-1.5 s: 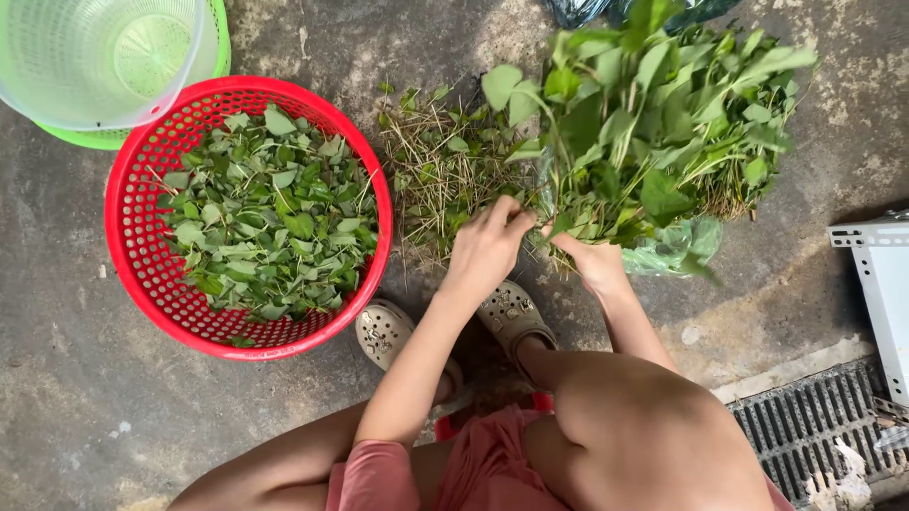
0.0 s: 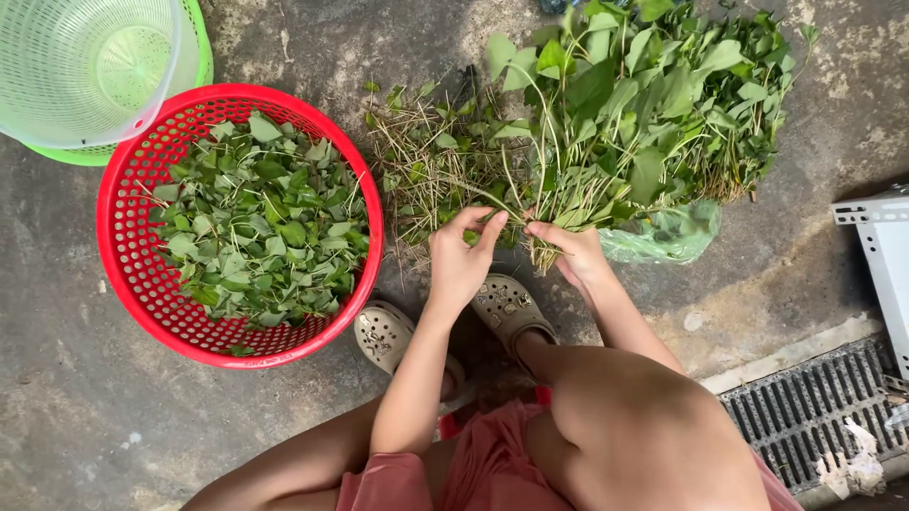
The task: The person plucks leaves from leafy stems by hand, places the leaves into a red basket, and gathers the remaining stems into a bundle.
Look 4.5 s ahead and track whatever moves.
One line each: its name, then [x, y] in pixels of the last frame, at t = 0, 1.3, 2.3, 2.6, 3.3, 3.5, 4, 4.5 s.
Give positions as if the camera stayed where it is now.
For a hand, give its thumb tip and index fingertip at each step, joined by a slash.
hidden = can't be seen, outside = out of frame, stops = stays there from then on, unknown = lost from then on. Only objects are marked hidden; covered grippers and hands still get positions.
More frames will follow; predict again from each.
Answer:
left hand: [502, 217]/[494, 211] [444, 221]/[441, 213] [534, 219]/[529, 205] [524, 213]/[523, 204] [509, 194]/[501, 174] [506, 194]/[503, 175] [451, 179]/[459, 177] [499, 210]/[500, 200]
right hand: [536, 228]/[535, 211] [528, 217]/[531, 211] [541, 228]/[538, 211] [539, 227]/[539, 208] [545, 232]/[545, 219] [546, 234]/[547, 225] [546, 233]/[548, 232] [557, 236]/[557, 212]

